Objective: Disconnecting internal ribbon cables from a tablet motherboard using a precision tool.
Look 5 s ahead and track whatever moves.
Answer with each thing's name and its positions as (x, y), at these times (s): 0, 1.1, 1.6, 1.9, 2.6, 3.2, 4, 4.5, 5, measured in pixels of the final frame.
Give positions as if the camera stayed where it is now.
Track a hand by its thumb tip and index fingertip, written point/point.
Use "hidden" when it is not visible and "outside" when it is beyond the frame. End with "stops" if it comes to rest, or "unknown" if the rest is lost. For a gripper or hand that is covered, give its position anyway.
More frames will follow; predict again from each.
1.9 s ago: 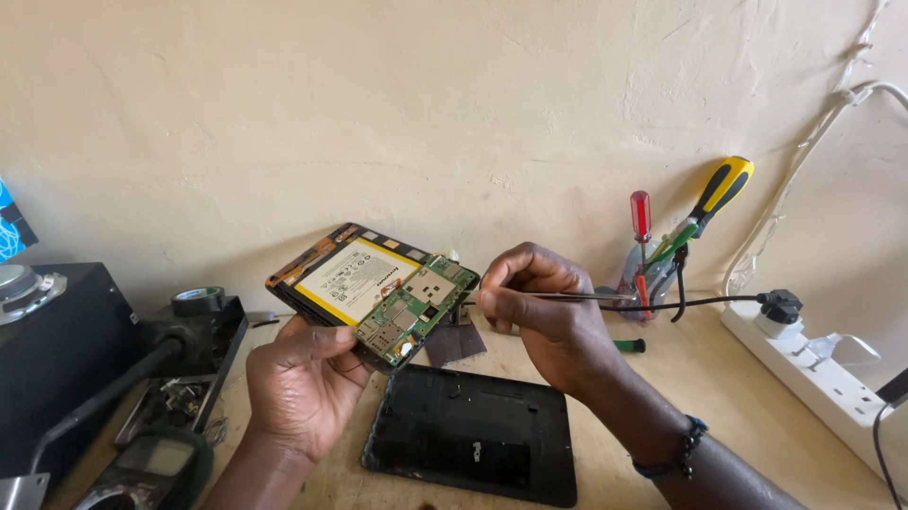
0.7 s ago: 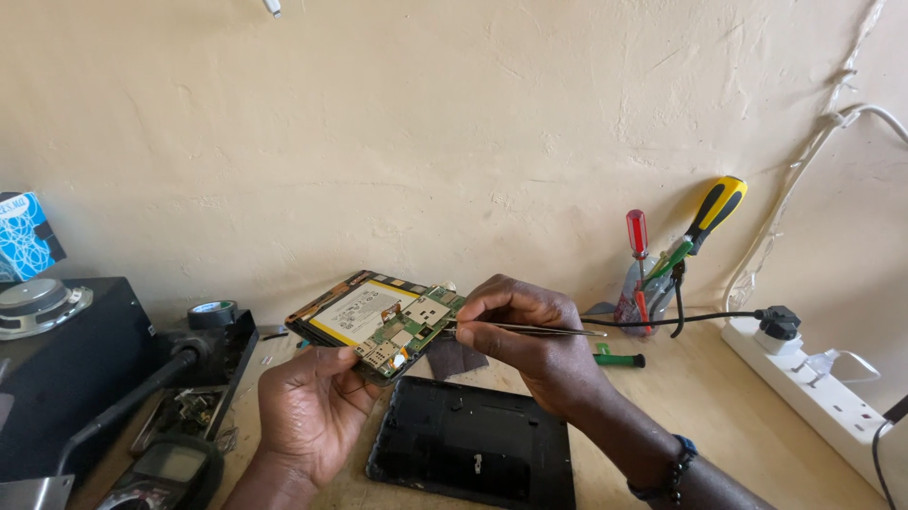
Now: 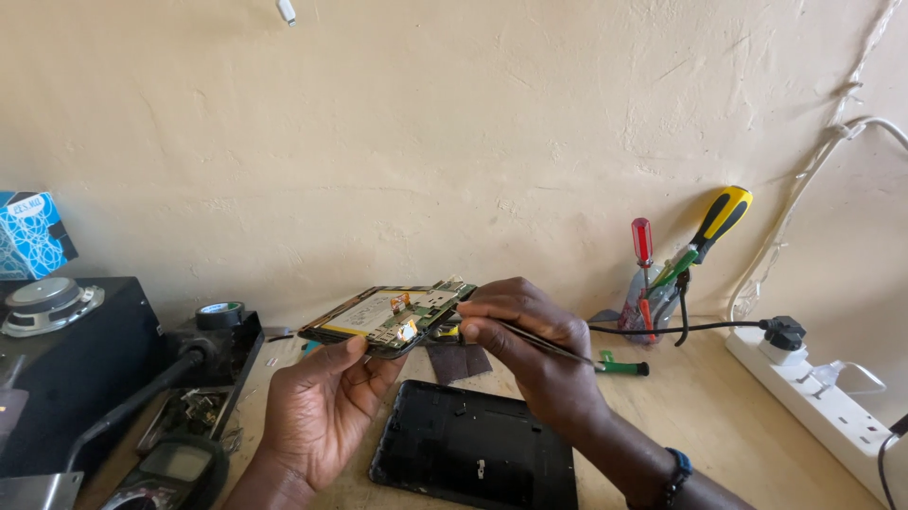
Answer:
metal tweezers: (531, 339) (528, 349) (525, 356) (524, 360) (502, 389) (498, 396) (566, 329) (553, 318) (552, 319)
green motherboard: (421, 316) (424, 319) (429, 322) (428, 322) (424, 313) (425, 313) (432, 330) (443, 344) (441, 349)
left hand: (357, 342)/(371, 310) (366, 346)/(376, 326) (371, 347)/(384, 307) (374, 348)/(384, 309) (373, 341)/(381, 307) (373, 346)/(382, 313) (386, 361)/(394, 321) (394, 372)/(389, 312) (390, 378)/(386, 314)
right hand: (466, 329)/(457, 311) (464, 338)/(459, 331) (455, 346)/(453, 342) (452, 347)/(448, 343) (446, 367)/(430, 349) (443, 373)/(433, 353) (512, 292)/(494, 302) (487, 287)/(475, 318) (485, 295)/(478, 317)

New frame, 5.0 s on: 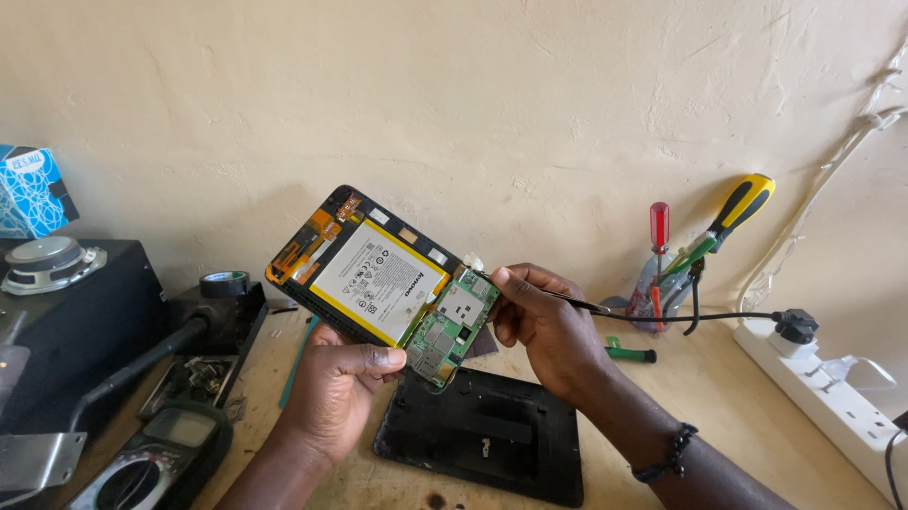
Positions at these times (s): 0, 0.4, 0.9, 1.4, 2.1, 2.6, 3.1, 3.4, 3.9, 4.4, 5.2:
opened tablet with battery: (383, 288) (380, 284) (363, 279) (376, 279) (381, 281) (367, 279) (368, 281) (364, 283) (359, 285) (364, 286) (372, 281)
metal tweezers: (567, 300) (570, 301) (487, 366) (476, 373) (478, 373) (529, 311) (521, 318) (568, 308) (536, 304) (530, 307) (537, 300)
green motherboard: (451, 326) (450, 327) (438, 313) (445, 311) (450, 313) (442, 312) (444, 318) (439, 314) (422, 303) (426, 304) (441, 297)
left hand: (399, 353)/(396, 288) (393, 351)/(389, 288) (399, 344)/(385, 285) (422, 354)/(415, 296) (427, 359)/(410, 295) (412, 347)/(404, 309) (406, 352)/(389, 285) (393, 344)/(376, 284) (371, 333)/(363, 274) (376, 333)/(366, 276) (395, 332)/(382, 278)
right hand: (499, 273)/(491, 296) (497, 275)/(489, 293) (458, 330)/(458, 331) (474, 351)/(463, 353) (465, 342)/(466, 348) (485, 305)/(479, 300) (460, 318)/(475, 317) (511, 273)/(482, 279) (483, 309)/(478, 297) (475, 315)/(472, 303) (487, 304)/(484, 300)

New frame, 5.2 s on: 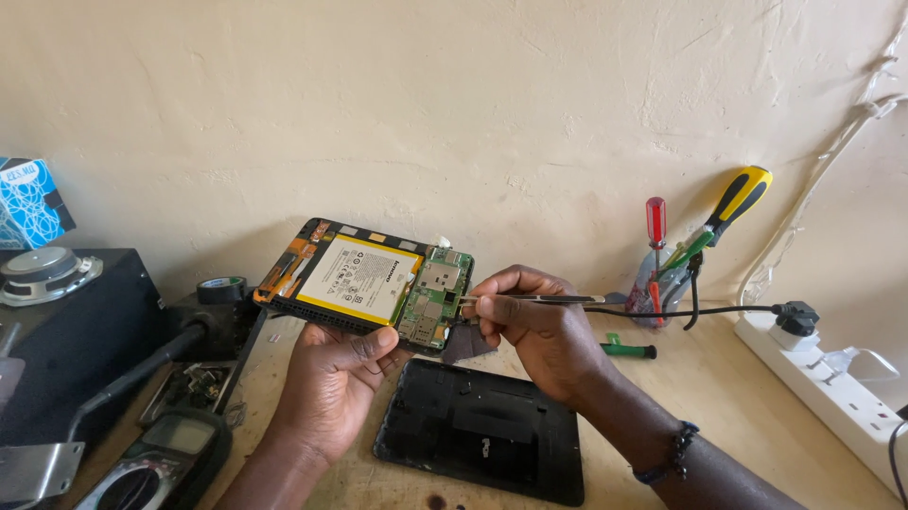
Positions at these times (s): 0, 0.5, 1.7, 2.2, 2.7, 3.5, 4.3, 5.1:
metal tweezers: (531, 299) (532, 299) (529, 308) (529, 305) (529, 301) (489, 369) (478, 380) (532, 321)
left hand: (390, 334)/(376, 280) (401, 337)/(389, 279) (397, 334)/(392, 278) (401, 334)/(391, 283) (405, 335)/(395, 275) (409, 337)/(385, 276) (412, 345)/(397, 284) (413, 343)/(385, 282)
right hand: (481, 303)/(478, 299) (480, 306)/(482, 305) (477, 319)/(476, 313) (476, 311)/(475, 308) (475, 307)/(479, 307) (435, 341)/(441, 323) (435, 345)/(440, 328) (490, 286)/(478, 284)

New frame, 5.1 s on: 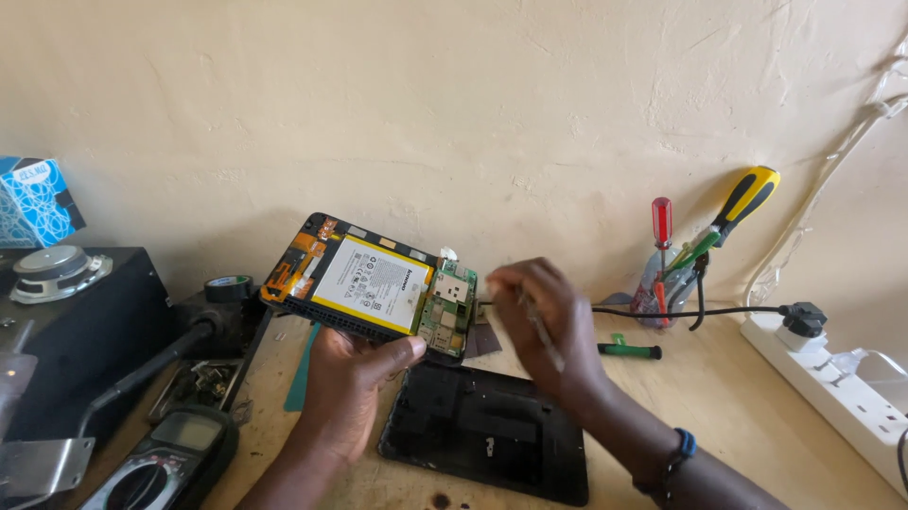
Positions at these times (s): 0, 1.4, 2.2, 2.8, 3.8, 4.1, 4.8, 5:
opened tablet with battery: (373, 285) (385, 299) (387, 301) (387, 301) (396, 300) stops
metal tweezers: (538, 323) (550, 300) (541, 310) (536, 312) (534, 312) (534, 312) (533, 343) (527, 341)
left hand: (419, 344)/(391, 283) (395, 343)/(392, 294) (389, 339)/(391, 290) (388, 338)/(390, 289) (401, 338)/(412, 292) (398, 335)/(407, 287) (396, 334)/(407, 294) (397, 336)/(405, 294)
right hand: (496, 287)/(484, 285) (494, 297)/(489, 281) (495, 291)/(485, 285) (496, 292)/(484, 282) (508, 286)/(485, 288) (507, 286)/(485, 289) (491, 306)/(474, 307) (491, 308)/(468, 309)

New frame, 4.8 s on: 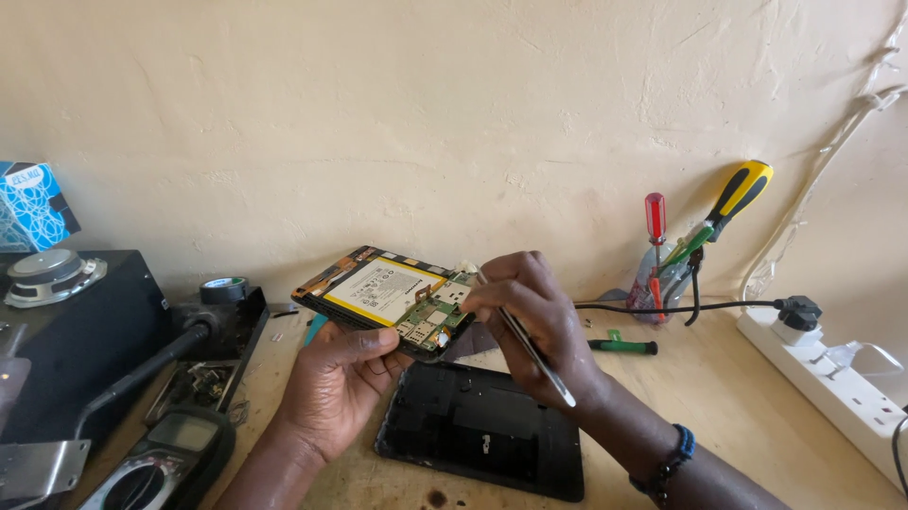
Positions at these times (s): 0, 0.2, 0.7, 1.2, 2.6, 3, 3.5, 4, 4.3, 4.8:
opened tablet with battery: (387, 297) (388, 299) (386, 298) (387, 298) (395, 301) (396, 305) (410, 317) (420, 328) (422, 330) (422, 337)
metal tweezers: (525, 340) (520, 339) (520, 337) (523, 330) (553, 288) (550, 293) (562, 289) (564, 288) (562, 288) (541, 294)
left hand: (390, 334)/(401, 293) (391, 335)/(399, 293) (391, 330)/(397, 288) (387, 322)/(391, 283) (387, 318)/(396, 289) (397, 327)/(411, 285) (391, 315)/(414, 289) (386, 313)/(419, 305) (379, 306)/(413, 297) (361, 290)/(411, 282)
right hand: (483, 304)/(466, 306) (483, 306)/(461, 307) (481, 310)/(460, 313) (480, 306)/(461, 298) (497, 299)/(477, 276) (500, 305)/(476, 287) (499, 284)/(483, 287) (499, 283)/(486, 282) (498, 283)/(486, 281) (486, 299)/(474, 295)

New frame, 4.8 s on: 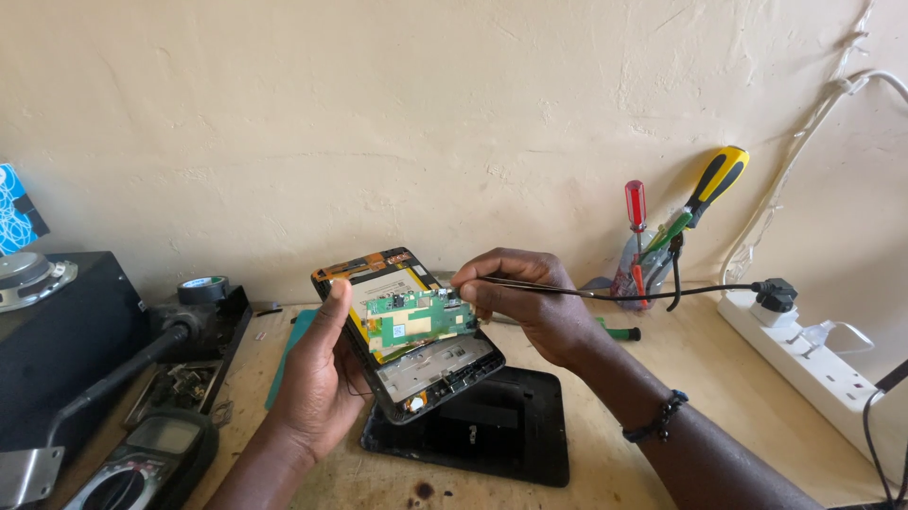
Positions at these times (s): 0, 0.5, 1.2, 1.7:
metal tweezers: (522, 285) (522, 285) (538, 265) (511, 289)
left hand: (340, 285)/(392, 276) (361, 300)/(398, 291) (354, 302)/(392, 286) (363, 306)/(404, 292)
right hand: (467, 291)/(455, 287) (467, 295)/(457, 284) (482, 260)/(466, 274) (471, 294)/(463, 306)

